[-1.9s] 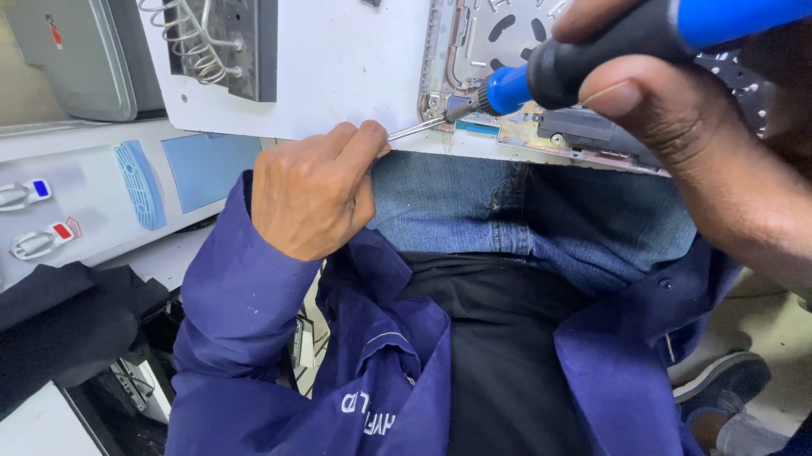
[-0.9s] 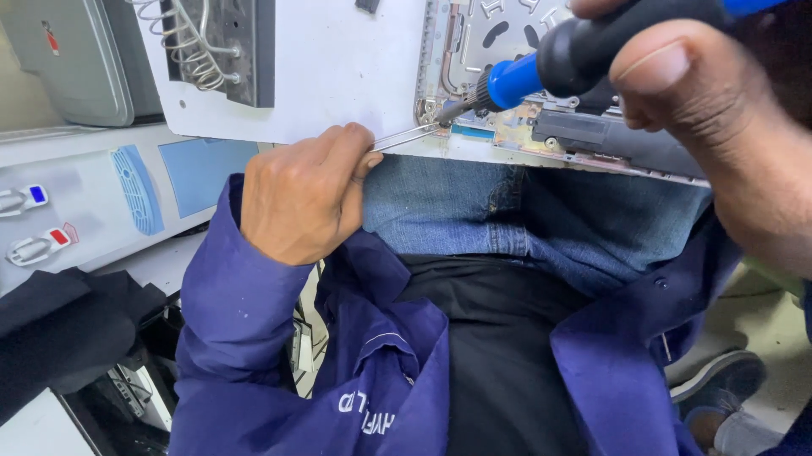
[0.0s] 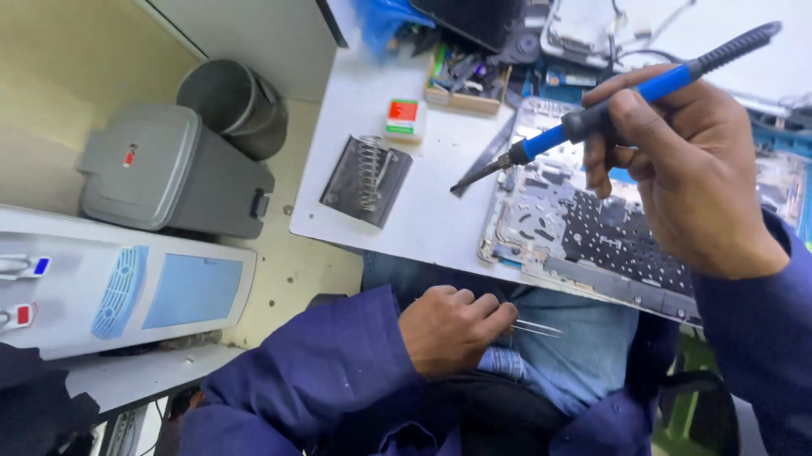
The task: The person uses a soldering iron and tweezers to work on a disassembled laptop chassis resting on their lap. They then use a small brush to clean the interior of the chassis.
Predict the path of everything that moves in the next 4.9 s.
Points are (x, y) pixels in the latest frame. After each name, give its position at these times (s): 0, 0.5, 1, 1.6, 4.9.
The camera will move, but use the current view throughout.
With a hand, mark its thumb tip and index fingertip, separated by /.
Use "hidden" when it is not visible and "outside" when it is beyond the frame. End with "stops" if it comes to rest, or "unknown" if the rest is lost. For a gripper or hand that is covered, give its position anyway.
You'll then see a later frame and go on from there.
blue and black soldering iron: (603, 114) (417, 16) (381, 52) (373, 82) (368, 114)
metal tweezers: (523, 326) (503, 317) (502, 320) (503, 322) hidden
left hand: (506, 322)/(498, 320) (484, 318)/(482, 309) (485, 321)/(478, 313) (489, 324)/(481, 313) (503, 293)/(496, 291)
right hand: (611, 95)/(589, 103) outside/(415, 9) (363, 38)/(384, 62) (357, 65)/(379, 91) (677, 348)/(697, 399)

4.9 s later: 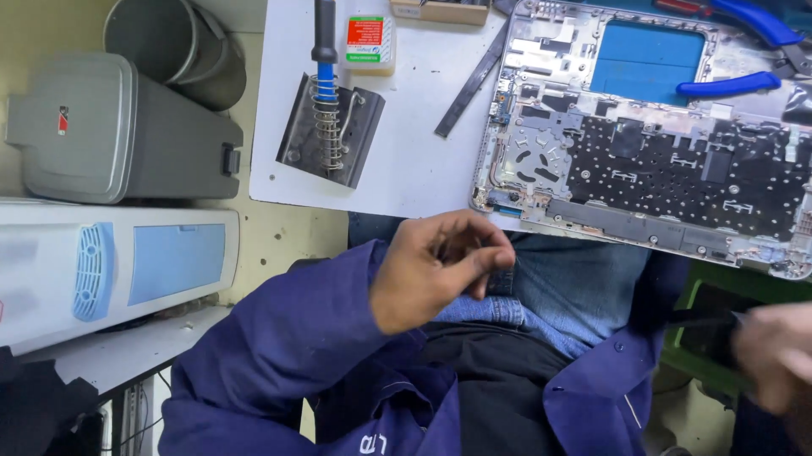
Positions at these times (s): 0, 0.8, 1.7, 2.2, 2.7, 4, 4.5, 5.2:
metal tweezers: hidden (525, 258) (461, 187) (401, 91) (428, 101) stops
left hand: (512, 260)/(503, 258) (520, 286)/(534, 204) (423, 232)/(475, 181) (409, 166)/(428, 109) (419, 180)/(464, 123) unknown
right hand: (719, 307)/(736, 360) (528, 272)/(519, 254) (630, 250)/(655, 210) outside outside outside outside (733, 287)/(746, 265)

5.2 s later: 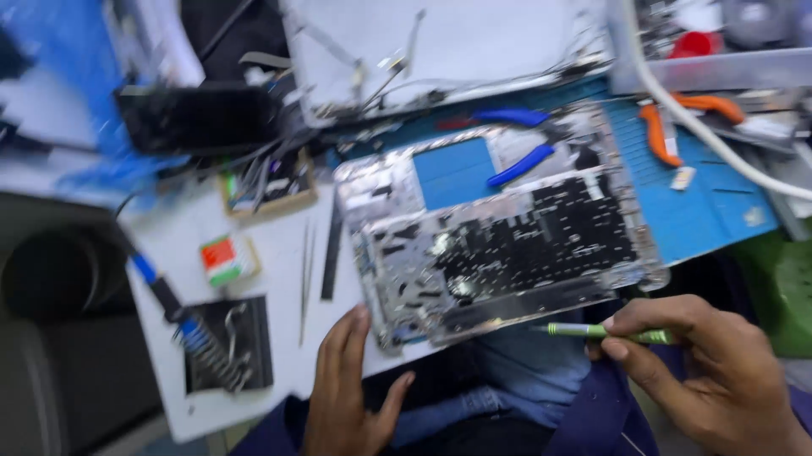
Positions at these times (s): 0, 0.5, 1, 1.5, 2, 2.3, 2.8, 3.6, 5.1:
small green screwdriver: (606, 332) (367, 411) (348, 393) (346, 390) (350, 390) (351, 389) (345, 395) hidden (363, 382)
left hand: (409, 377)/(364, 322) (398, 367)/(358, 312) (385, 362)/(345, 314) (383, 362)/(346, 316) (379, 362)/(347, 317) (378, 361)/(348, 317) (380, 360)/(349, 317) (380, 360)/(349, 319) (375, 361)/(388, 351)
right hand: (612, 348)/(611, 323) (402, 377)/(380, 362) (384, 367)/(371, 353) (382, 371)/(368, 351) (381, 365)/(385, 358) (388, 356)/(384, 357) (375, 373)/(368, 362) (367, 373)/(350, 371) (480, 372)/(462, 348)

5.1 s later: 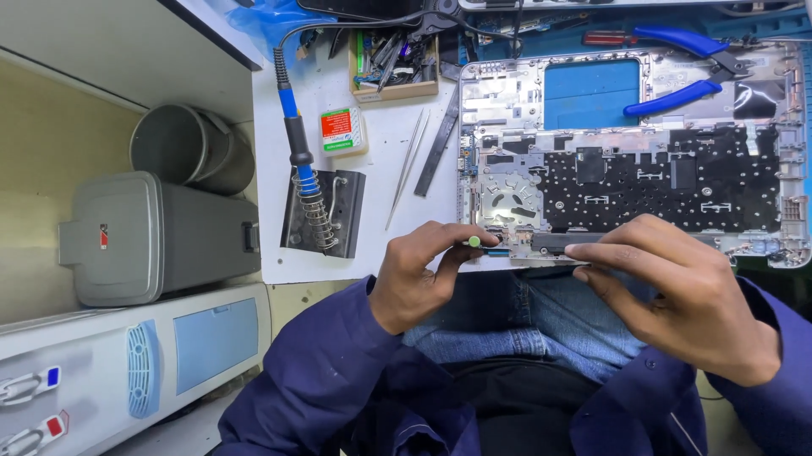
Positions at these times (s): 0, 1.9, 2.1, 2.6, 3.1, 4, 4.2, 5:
small green screwdriver: (473, 242) (473, 248) (467, 238) (469, 258) (470, 256) (465, 236) (470, 240) hidden
left hand: (467, 249)/(489, 237) (484, 251)/(485, 238) (478, 246)/(484, 220) (482, 257)/(489, 246) (486, 258)/(485, 244) (480, 243)/(484, 227) (466, 246)/(486, 224) (456, 238)/(466, 245)

